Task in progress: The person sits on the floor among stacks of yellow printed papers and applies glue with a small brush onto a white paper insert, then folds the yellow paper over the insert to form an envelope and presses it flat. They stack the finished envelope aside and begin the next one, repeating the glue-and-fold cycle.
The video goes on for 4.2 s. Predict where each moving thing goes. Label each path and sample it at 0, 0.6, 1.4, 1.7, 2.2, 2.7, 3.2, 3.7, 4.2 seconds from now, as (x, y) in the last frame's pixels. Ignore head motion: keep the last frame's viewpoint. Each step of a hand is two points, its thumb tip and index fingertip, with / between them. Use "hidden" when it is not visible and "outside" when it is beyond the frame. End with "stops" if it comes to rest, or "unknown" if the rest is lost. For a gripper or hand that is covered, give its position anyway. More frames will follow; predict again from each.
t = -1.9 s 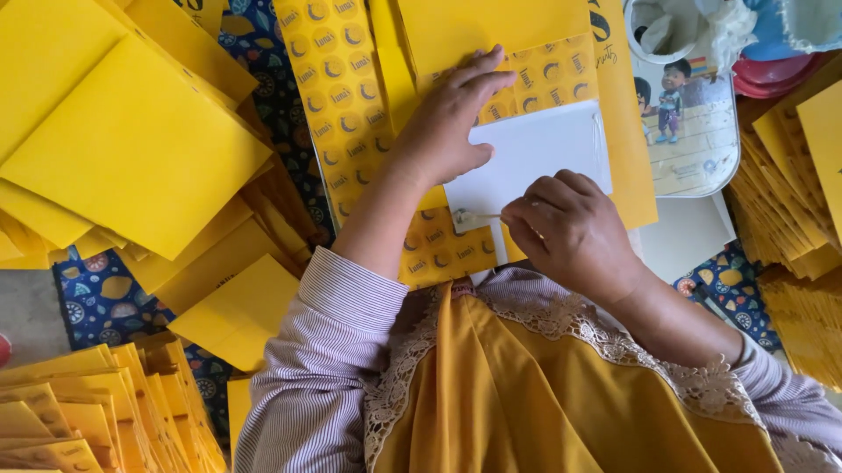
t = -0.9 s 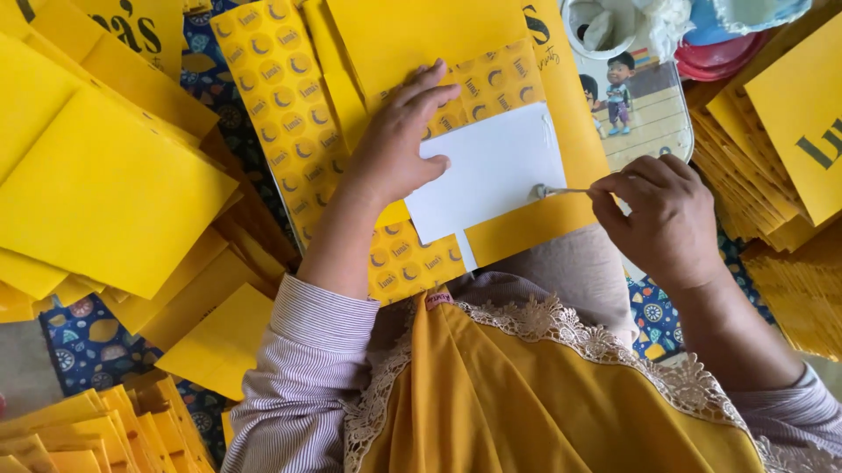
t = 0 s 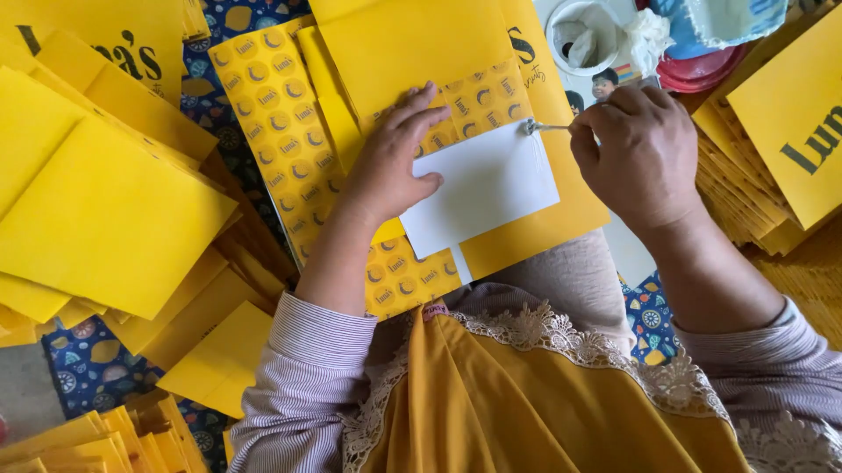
small glue brush: (555, 127) (574, 186) (573, 202) (569, 142) (579, 195) (539, 186) (467, 181) (636, 138) (708, 51)
yellow folded paper envelope: (445, 102) (446, 103) (444, 104) (445, 102) (447, 104) (439, 100) (437, 104) (442, 95) (448, 83)
left hand: (438, 175)/(445, 116) (436, 175)/(447, 115) (437, 177)/(446, 119) (438, 177)/(448, 119) (437, 177)/(448, 119) (435, 175)/(444, 120) (413, 146)/(446, 118) (419, 148)/(446, 115) (426, 144)/(449, 111)
right hand: (589, 117)/(592, 127) (610, 169)/(613, 185) (610, 179)/(612, 196) (606, 133)/(607, 144) (614, 180)/(616, 193) (568, 182)/(569, 188) (490, 178)/(494, 180) (657, 149)/(649, 142) (684, 78)/(702, 67)

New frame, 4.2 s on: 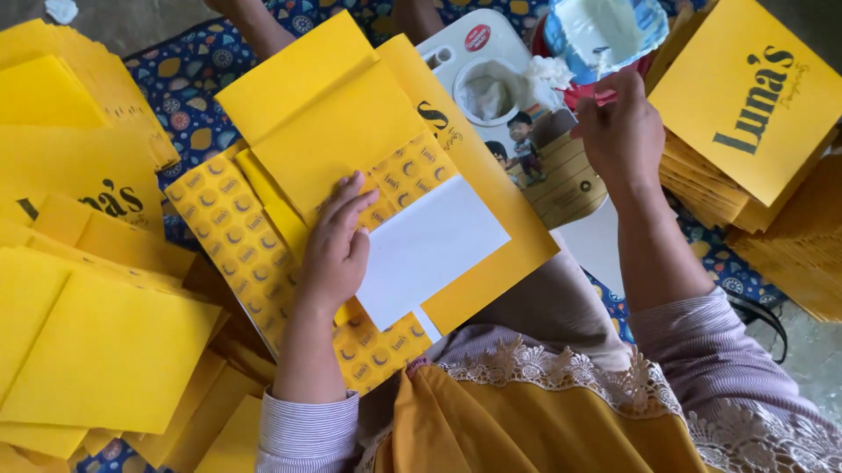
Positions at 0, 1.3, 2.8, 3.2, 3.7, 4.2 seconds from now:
small glue brush: (599, 79) (588, 95) stops
yellow folded paper envelope: (366, 171) (342, 150) (335, 131) (327, 134) (336, 130) (329, 132)
left hand: (360, 228)/(375, 194) (316, 136)/(326, 144) (355, 167)/(309, 126) (325, 175)/(264, 157) (339, 178)/(266, 153) (332, 177)/(272, 153)
right hand: (591, 103)/(603, 90) (393, 301)/(378, 224) (352, 194)/(345, 101) (362, 174)/(376, 85) (337, 245)/(314, 147) (357, 201)/(352, 102)

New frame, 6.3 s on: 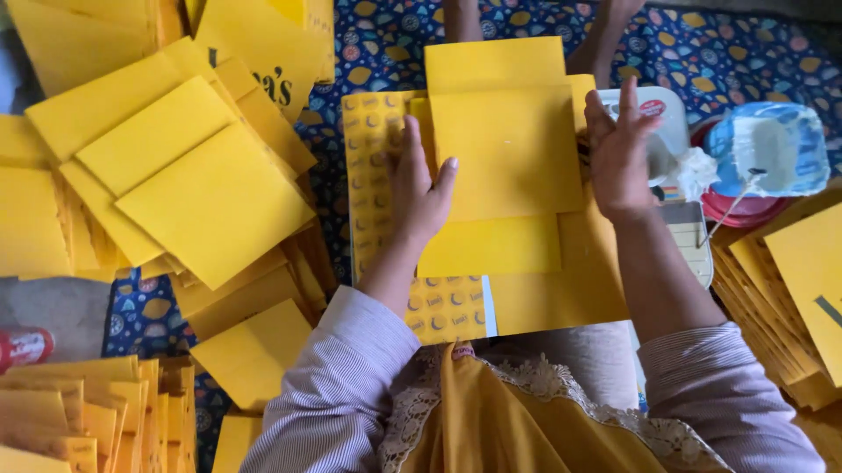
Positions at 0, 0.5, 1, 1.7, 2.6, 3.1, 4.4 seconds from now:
yellow folded paper envelope: (504, 131) (509, 132) (504, 200) (489, 196) (485, 192) (493, 191) (497, 190)
crumpled white tissue: (691, 173) (691, 173) (689, 168) (535, 229) (435, 228) (543, 167) (526, 239)
left hand: (452, 160)/(412, 118) (468, 183)/(431, 120) (444, 240)/(415, 180) (505, 319)/(514, 298) (501, 318)/(508, 300) (506, 324)/(518, 296) (444, 249)/(437, 215)
right hand: (651, 124)/(619, 81) (559, 161)/(569, 107) (642, 191)/(671, 148) (534, 243)/(531, 237) (443, 236)/(441, 230) (555, 173)/(548, 172) (537, 259)/(542, 254)

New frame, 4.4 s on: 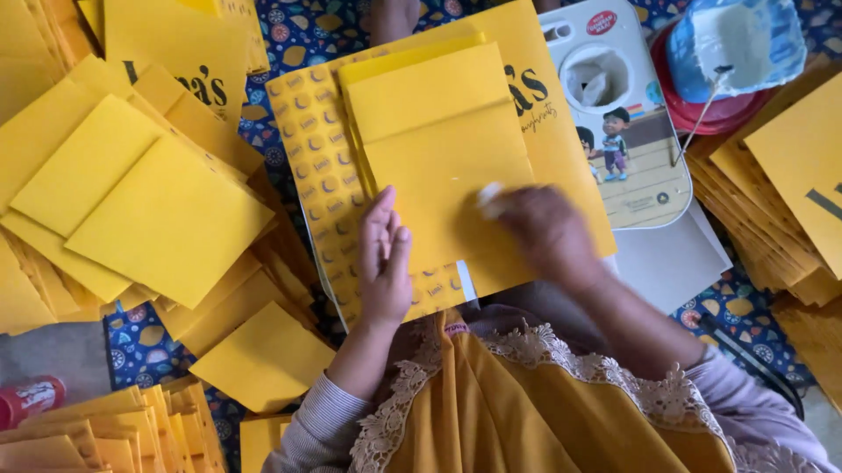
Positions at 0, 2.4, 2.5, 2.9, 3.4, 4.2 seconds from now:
yellow folded paper envelope: (445, 158) (140, 202) (142, 205) (124, 213) stops
bright yellow folded paper envelope: (353, 131) (353, 131) (353, 131) (353, 131) (353, 131) (453, 151)
crumpled white tissue: (495, 200) hidden hidden (618, 100) stops
small white tissue scrap: hidden hidden hidden (597, 200) (556, 188) (627, 140)
left hand: (406, 229)/(393, 195) (142, 274)/(83, 284) (151, 276)/(101, 285) (287, 273)/(298, 250) (412, 264)/(395, 234) (413, 246)/(396, 208)

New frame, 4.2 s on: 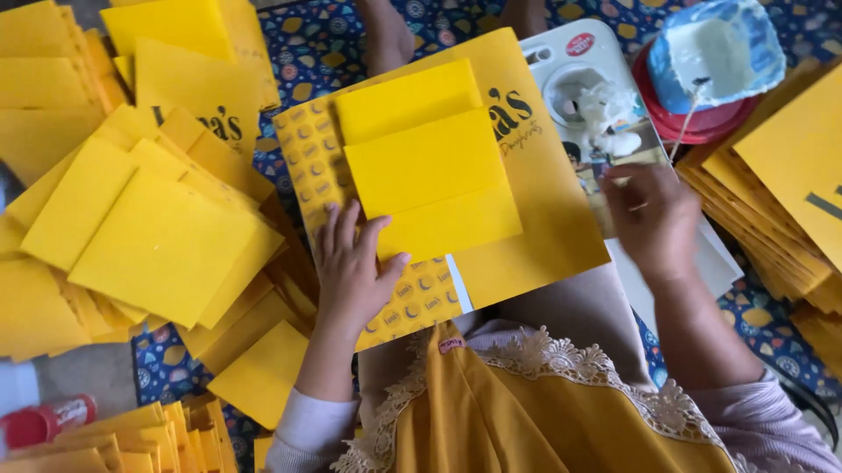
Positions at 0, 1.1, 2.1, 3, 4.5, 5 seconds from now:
bright yellow folded paper envelope: (428, 164) (414, 165) (429, 197) (435, 198) (432, 204) (440, 203)
grey cardboard insert: hidden (675, 283) (675, 283) (675, 283) (700, 278) (438, 200)
left hand: (405, 257)/(387, 221) (397, 243)/(355, 191) (430, 296)/(430, 262) (408, 298)/(324, 253) (405, 307)/(317, 260) (390, 307)/(324, 264)
right hand: (607, 185)/(610, 181) (415, 168)/(412, 94) (460, 335)/(444, 252) (540, 250)/(558, 205) (781, 262)/(762, 258) (452, 259)/(440, 245)

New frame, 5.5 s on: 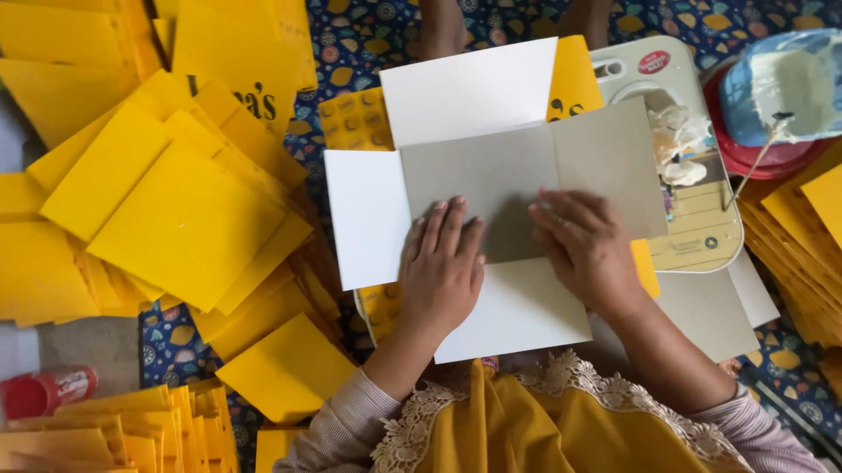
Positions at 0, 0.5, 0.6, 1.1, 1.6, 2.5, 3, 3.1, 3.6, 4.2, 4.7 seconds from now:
right hand: (539, 229)/(531, 210) (547, 222)/(542, 198) (545, 221)/(540, 198) (542, 220)/(538, 199) (543, 218)/(538, 198) (548, 214)/(541, 200) (544, 217)/(540, 203) stops

